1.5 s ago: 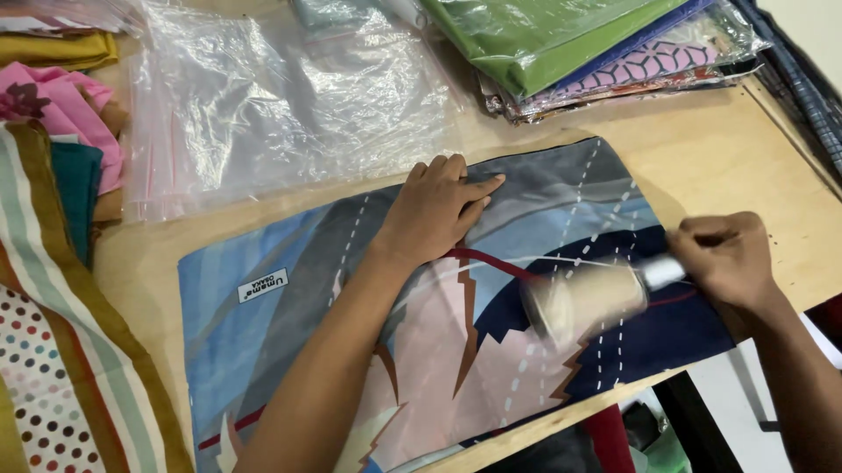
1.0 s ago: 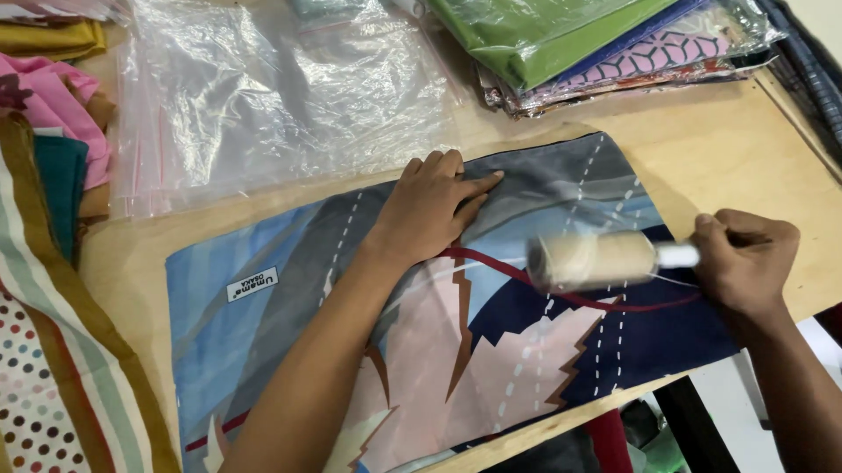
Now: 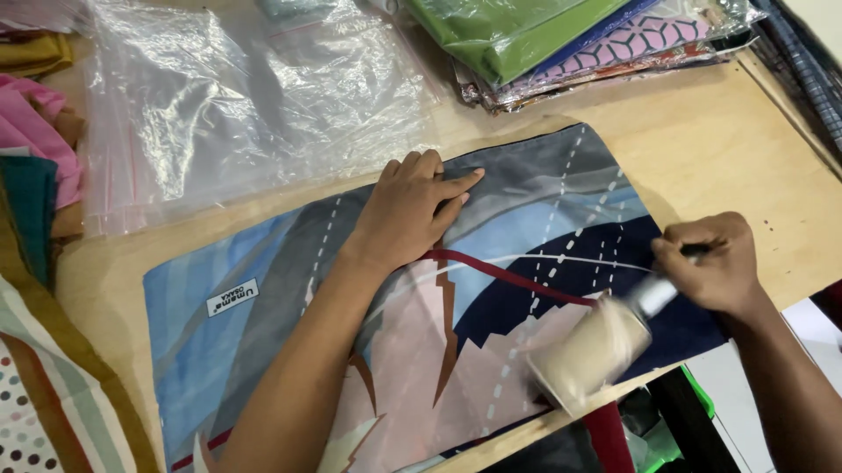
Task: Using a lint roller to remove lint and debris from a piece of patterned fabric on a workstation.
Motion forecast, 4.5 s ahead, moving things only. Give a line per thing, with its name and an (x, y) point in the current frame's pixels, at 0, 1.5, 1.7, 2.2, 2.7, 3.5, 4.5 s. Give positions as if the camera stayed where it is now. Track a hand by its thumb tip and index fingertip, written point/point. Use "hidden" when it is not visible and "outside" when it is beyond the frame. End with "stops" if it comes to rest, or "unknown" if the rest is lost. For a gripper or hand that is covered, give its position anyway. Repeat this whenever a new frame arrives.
lint roller with white handle: (616, 334) (624, 71) (621, 70) (682, 118) (704, 144) (628, 316) (585, 355)
left hand: (459, 196)/(482, 173) (408, 398)/(391, 317) (406, 413)/(389, 333) (326, 420)/(351, 425) (295, 403)/(275, 402) (500, 374)/(452, 290) (502, 375)/(446, 289)
right hand: (658, 234)/(678, 276) (602, 154)/(619, 146) (607, 148)/(616, 147) (659, 187)/(670, 202) (704, 201)/(674, 235) (685, 370)/(680, 338) (658, 402)/(646, 362)

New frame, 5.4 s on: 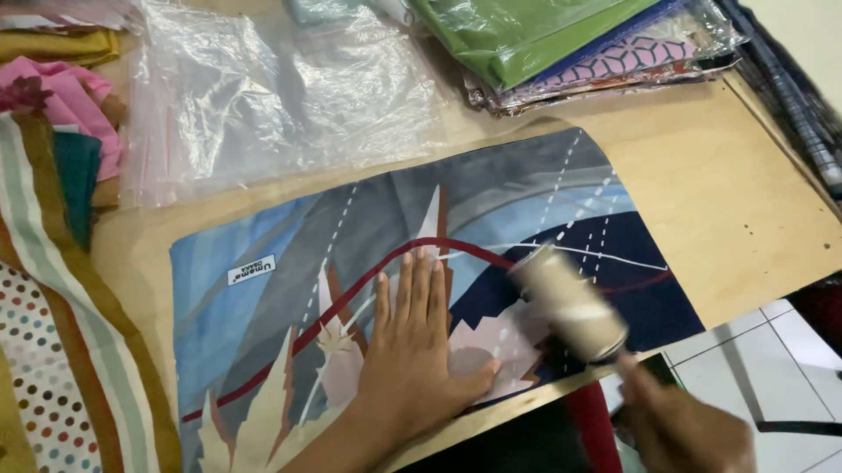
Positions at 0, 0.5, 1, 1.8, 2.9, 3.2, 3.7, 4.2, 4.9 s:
lint roller with white handle: (592, 330) (657, 280) (557, 351) (652, 282) (638, 287) (627, 294) (598, 330) (564, 363) (638, 294)
right hand: (639, 389)/(632, 345) (659, 355)/(663, 324) (622, 396)/(611, 353) (663, 356)/(677, 313) (642, 375)/(648, 325) (635, 381)/(637, 343) (669, 376)/(673, 331) (629, 403)/(623, 374) (664, 366)/(666, 340)

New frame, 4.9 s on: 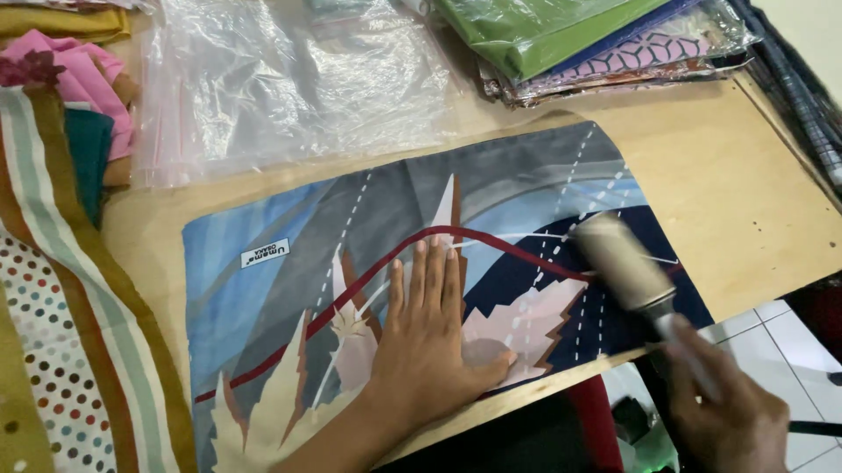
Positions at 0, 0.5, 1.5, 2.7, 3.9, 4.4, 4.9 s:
lint roller with white handle: (642, 286) (595, 345) (621, 340) (725, 281) (731, 245) (634, 265) (656, 195)
right hand: (666, 357)/(669, 332) (683, 368)/(686, 343) (674, 407)/(680, 370) (750, 340)/(762, 318) (714, 322)/(693, 315) (689, 321)/(688, 286) (697, 255)/(697, 225)

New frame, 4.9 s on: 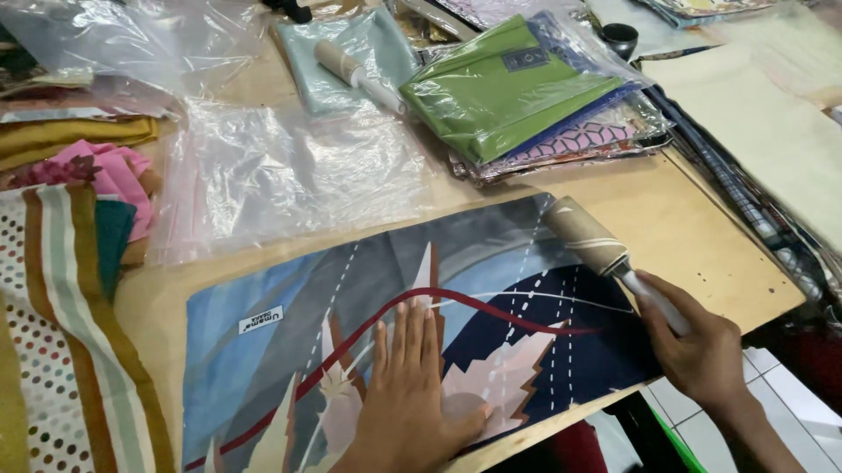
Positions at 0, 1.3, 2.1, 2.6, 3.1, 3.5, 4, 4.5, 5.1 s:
lint roller with white handle: (604, 254) (575, 249) (575, 256) (589, 247) (579, 250) (592, 241) (639, 200) (608, 279) (597, 315)
left hand: (489, 407)/(432, 311) (439, 344)/(430, 310) (458, 372)/(430, 309) (496, 409)/(435, 304) stops
right hand: (645, 304)/(642, 278) (616, 287)/(611, 272) (616, 291)/(619, 278) (624, 290)/(631, 277) (618, 290)/(624, 279) (623, 287)/(630, 275) (671, 247)/(665, 257) (639, 338)/(650, 316) (633, 367)/(640, 341)

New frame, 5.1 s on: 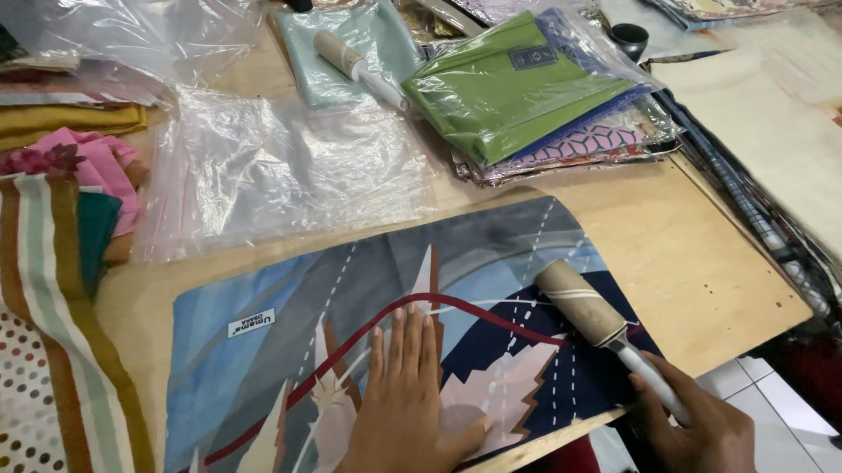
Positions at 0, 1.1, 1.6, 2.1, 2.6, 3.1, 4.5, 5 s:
lint roller with white handle: (601, 323) (625, 306) (595, 330) (598, 319) (562, 345) (644, 341) (565, 398) (608, 364)
right hand: (638, 379)/(646, 352) (656, 367)/(668, 351) (635, 382)/(643, 355) (628, 377)/(642, 351) (618, 419)/(605, 388) (654, 451)/(652, 455) outside (639, 470)/outside

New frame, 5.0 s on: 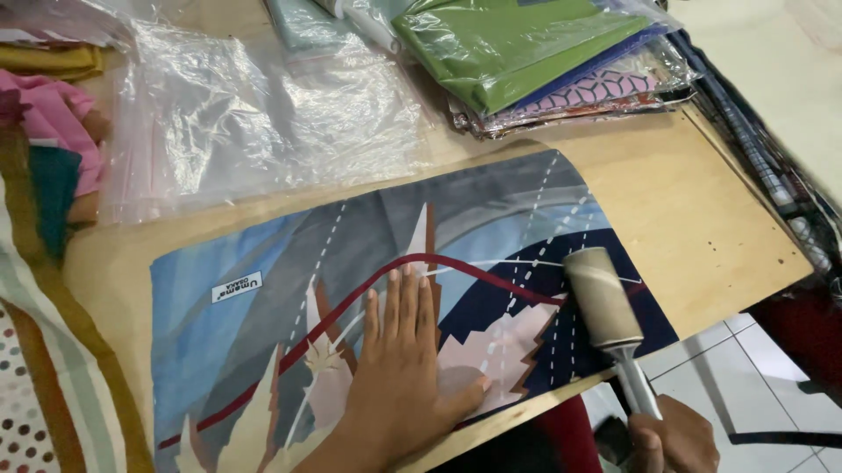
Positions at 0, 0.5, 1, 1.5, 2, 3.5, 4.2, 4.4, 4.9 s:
lint roller with white handle: (613, 326) (588, 339) (527, 393) (566, 345) (628, 310) (548, 368) (551, 367) (640, 303) (609, 328)
left hand: (486, 378)/(427, 275) (488, 380)/(423, 279) (499, 397)/(421, 283) stops
right hand: (642, 430)/(620, 438) (619, 452)/(612, 452) outside (636, 444)/(621, 452) (664, 415)/(654, 421) (624, 467)/(602, 453) (610, 466)/(598, 456) (672, 403)/(642, 400) (636, 426)/(641, 435)

